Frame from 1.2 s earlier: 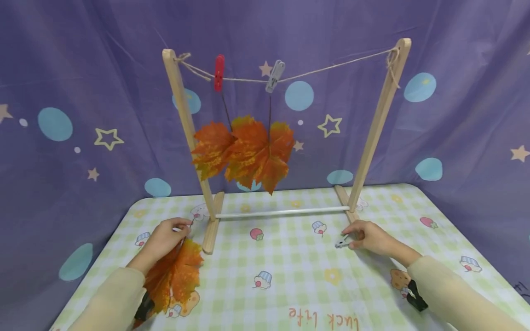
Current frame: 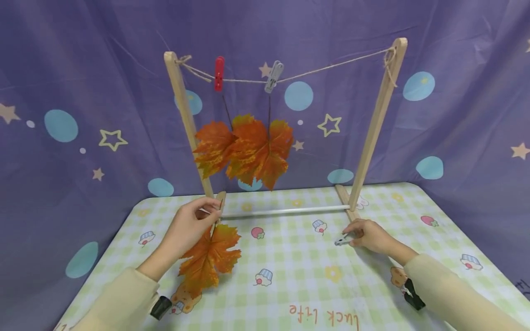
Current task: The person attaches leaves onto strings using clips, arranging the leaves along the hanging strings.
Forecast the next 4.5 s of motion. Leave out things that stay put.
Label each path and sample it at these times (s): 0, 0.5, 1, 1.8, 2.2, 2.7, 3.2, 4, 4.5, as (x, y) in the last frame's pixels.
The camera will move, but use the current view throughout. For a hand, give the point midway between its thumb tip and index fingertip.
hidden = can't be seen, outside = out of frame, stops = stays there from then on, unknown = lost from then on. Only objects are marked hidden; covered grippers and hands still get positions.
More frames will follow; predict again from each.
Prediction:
orange maple leaf: (210, 256) (239, 243) (271, 229) (307, 193) (318, 171) (329, 155) (327, 146) stops
pale blue-gray clothespin: (344, 240) (344, 239) (344, 239) (344, 239) (344, 237) (345, 217) (354, 189) (358, 128) (363, 85)
left hand: (215, 210) (243, 197) (278, 185) (318, 148) (322, 124) (333, 108) (330, 99) stops
right hand: (339, 238) (339, 238) (339, 238) (340, 238) (341, 233) (344, 216) (350, 188) (358, 126) (363, 84)

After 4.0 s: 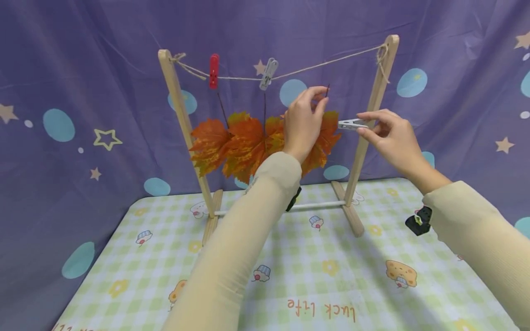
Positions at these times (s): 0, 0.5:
pale blue-gray clothespin: (352, 124) (356, 82)
right hand: (351, 122) (356, 81)

